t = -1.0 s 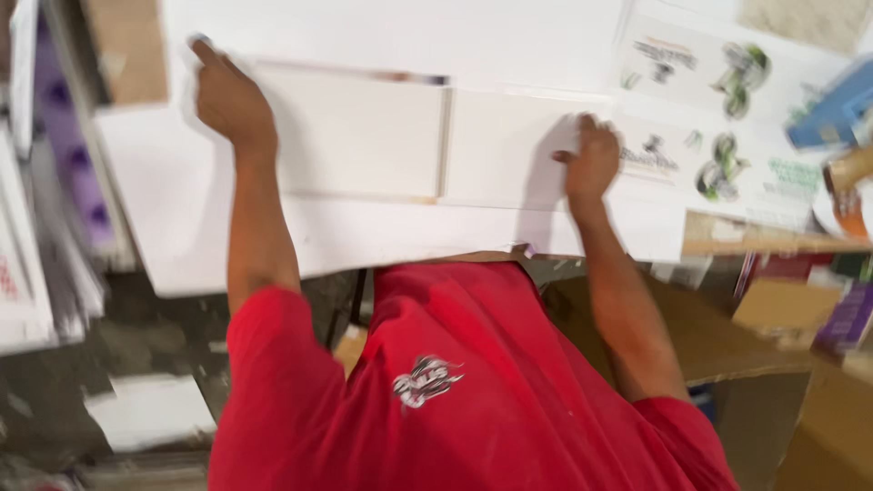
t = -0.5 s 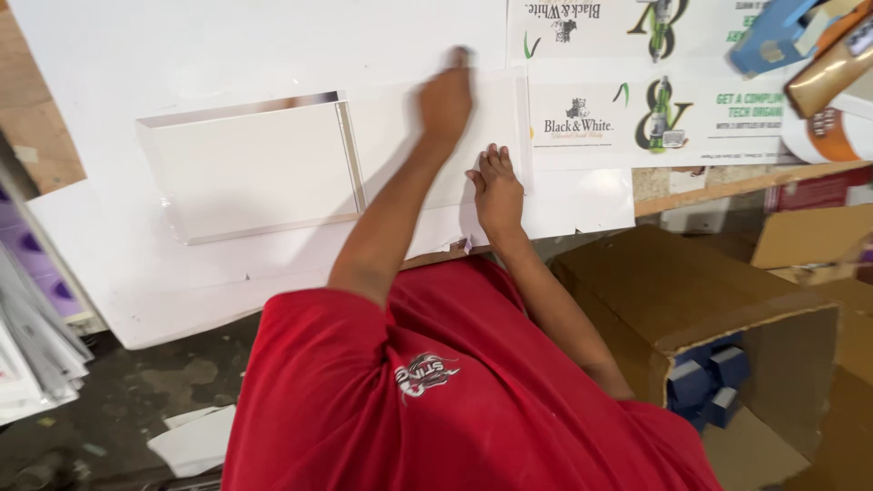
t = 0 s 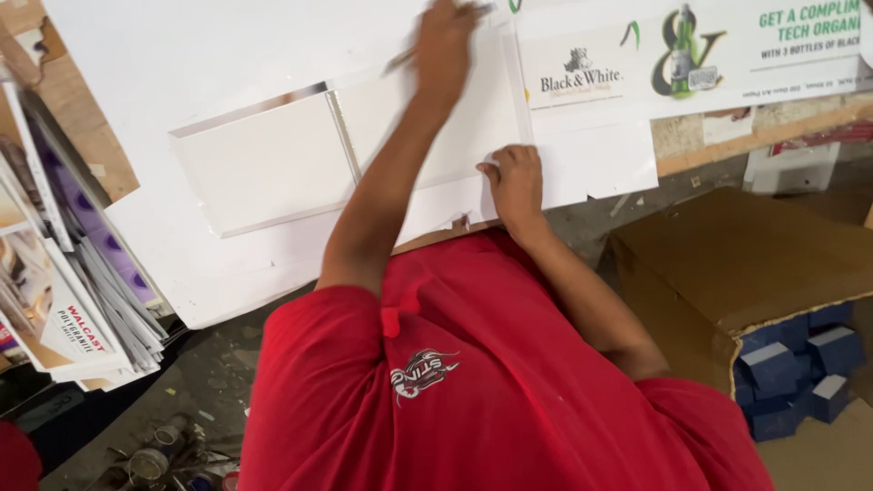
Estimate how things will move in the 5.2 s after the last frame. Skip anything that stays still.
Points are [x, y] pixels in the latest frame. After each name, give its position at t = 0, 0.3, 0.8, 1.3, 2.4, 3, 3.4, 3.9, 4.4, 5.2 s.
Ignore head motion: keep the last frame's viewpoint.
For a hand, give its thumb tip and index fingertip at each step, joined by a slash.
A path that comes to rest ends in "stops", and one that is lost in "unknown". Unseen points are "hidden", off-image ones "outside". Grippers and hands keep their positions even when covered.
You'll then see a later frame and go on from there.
white card folder with folded edges: [344, 140] [344, 140] [344, 140] [326, 179] [323, 182] [314, 187] [321, 180] [328, 197] [328, 213] [338, 209]
flat metal creasing strip: [434, 38] [482, 107] [381, 200] [166, 240] stops
left hand: [472, 10]/[471, 9] [522, 110]/[535, 96] [423, 190]/[436, 176] [245, 178]/[243, 182] [252, 175]/[243, 169] [235, 163]/[232, 157] [264, 187]/[266, 183] [270, 167]/[257, 149] [276, 190]/[270, 175] [271, 203]/[267, 205]
right hand: [481, 165]/[493, 157] [498, 164]/[525, 154] [529, 189]/[533, 116] [282, 108]/[254, 54] [211, 77]/[174, 56] [206, 75]/[195, 68] [240, 65]/[230, 71] [232, 130]/[233, 82] [211, 58]/[218, 43] [242, 112]/[241, 89]

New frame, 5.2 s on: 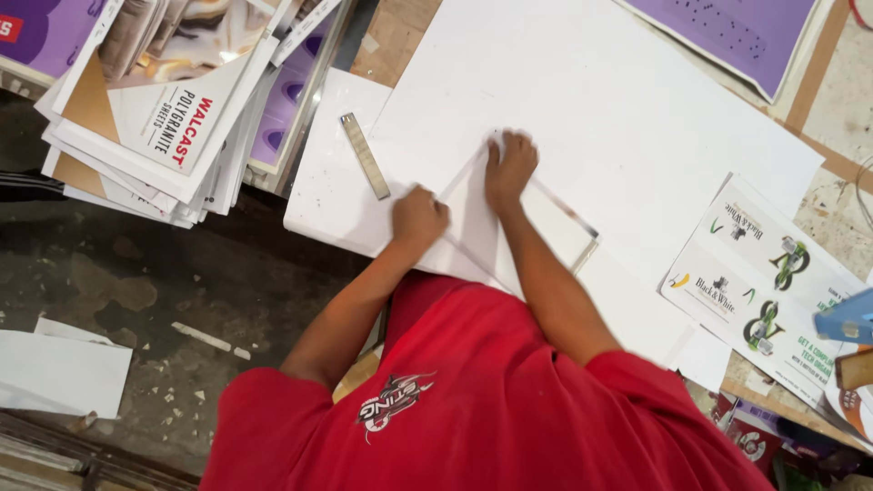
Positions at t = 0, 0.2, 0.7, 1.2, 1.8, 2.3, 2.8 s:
white card folder with folded edges: [576, 266] [575, 274] [575, 274] [575, 274] [575, 274] [600, 203] [163, 123]
flat metal creasing strip: [364, 155] [355, 142] [480, 146] [404, 237] [473, 120] [434, 95] [434, 95]
left hand: [434, 199]/[422, 196] [378, 152]/[356, 144] [483, 155]/[498, 153] [399, 251]/[418, 249] [474, 122]/[497, 94] [440, 184]/[442, 178] [134, 102]/[124, 102]
right hand: [492, 134]/[506, 123] [487, 165]/[506, 142] [504, 193]/[518, 169] [504, 202]/[518, 174] [505, 181]/[516, 170] [475, 101]/[489, 102] [529, 129]/[483, 115]

